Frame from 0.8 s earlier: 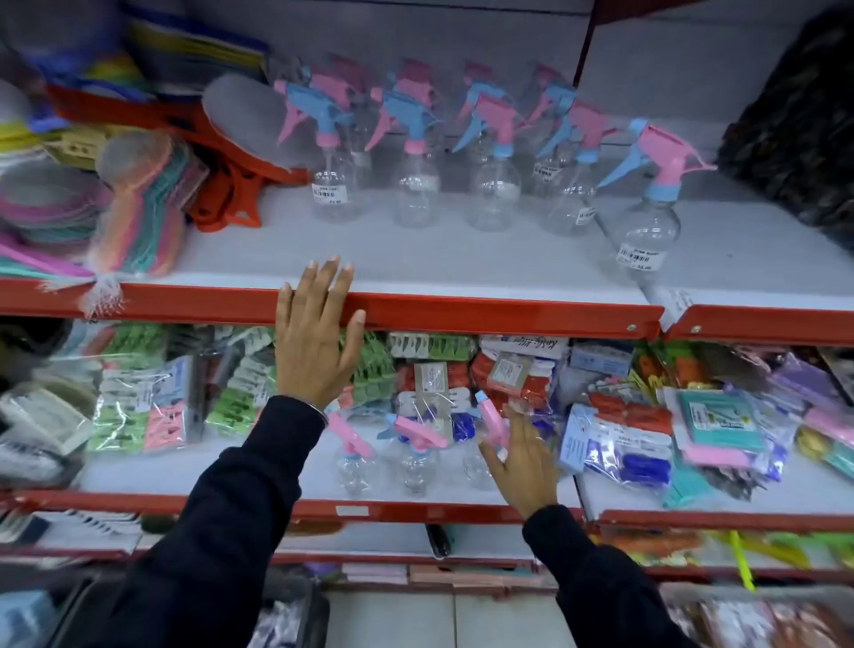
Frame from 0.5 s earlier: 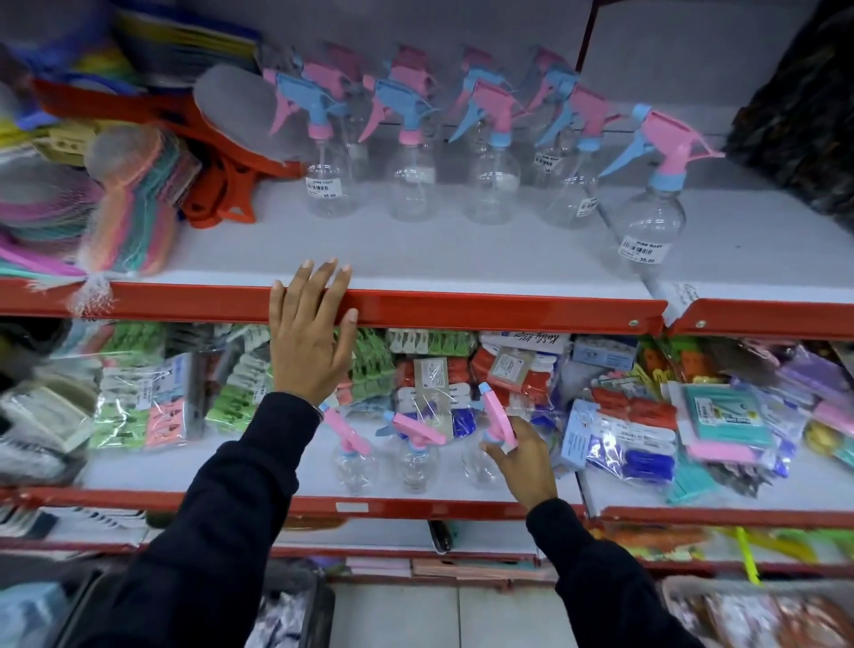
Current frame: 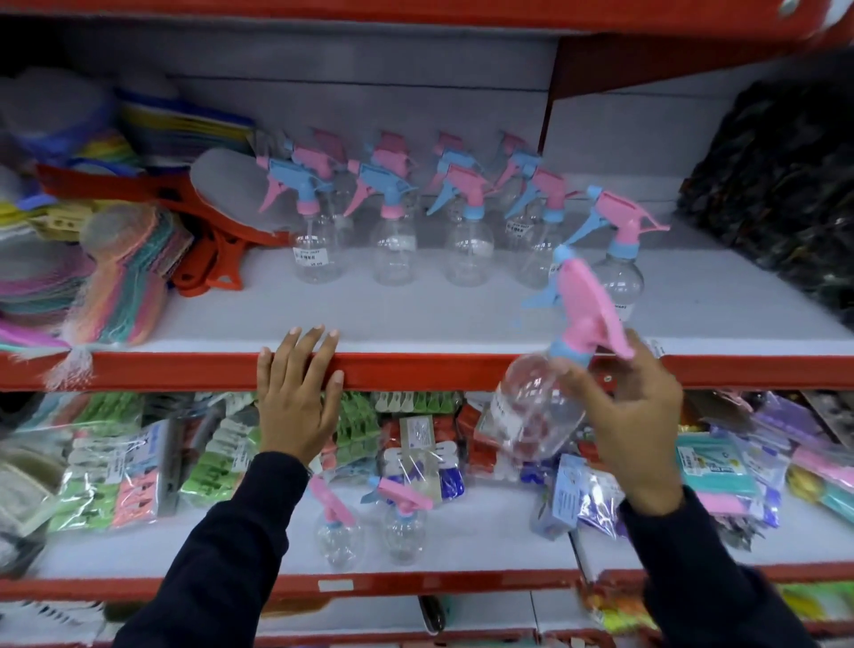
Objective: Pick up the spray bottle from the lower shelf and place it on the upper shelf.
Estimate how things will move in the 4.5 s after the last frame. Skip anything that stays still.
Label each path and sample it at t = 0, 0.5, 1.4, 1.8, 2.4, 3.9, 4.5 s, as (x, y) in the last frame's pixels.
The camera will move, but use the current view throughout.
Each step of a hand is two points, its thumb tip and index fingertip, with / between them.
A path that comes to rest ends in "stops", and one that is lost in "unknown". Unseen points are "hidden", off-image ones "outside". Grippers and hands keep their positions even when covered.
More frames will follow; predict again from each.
clear spray bottle with pink head: (554, 367) (493, 259) (481, 261) stops
clear spray bottle with pink head: (403, 522) (403, 522) (403, 522) (403, 522) (418, 495) (378, 261) (377, 262)
left hand: (335, 365)/(329, 330) (336, 360)/(330, 327) (334, 363)/(329, 326) (278, 362)/(273, 325) (279, 362)/(274, 324) (278, 359)/(274, 322) (219, 361)/(218, 324)
right hand: (559, 369)/(578, 333) (485, 240)/(505, 228) (498, 258)/(513, 234) (401, 486)/(408, 453) (408, 497)/(422, 468) (373, 247)/(388, 237) (295, 514)/(343, 459)

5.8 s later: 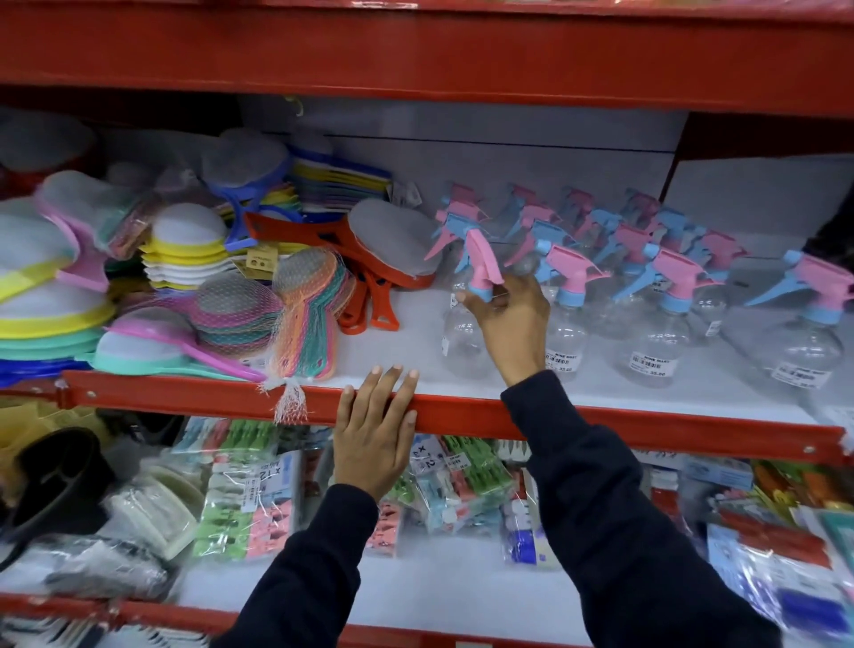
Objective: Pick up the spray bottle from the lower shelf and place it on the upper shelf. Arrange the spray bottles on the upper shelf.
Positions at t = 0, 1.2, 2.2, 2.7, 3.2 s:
clear spray bottle with pink head: (663, 321) (663, 321) (663, 321) (677, 322) (695, 323)
left hand: (407, 403)/(408, 368) (448, 351)/(437, 316) (584, 348)/(554, 304) (671, 372)/(627, 324) (779, 355)/(748, 314)
right hand: (460, 293)/(481, 287) (504, 313)/(493, 361) (715, 330)/(652, 322) (774, 316)/(692, 320) outside

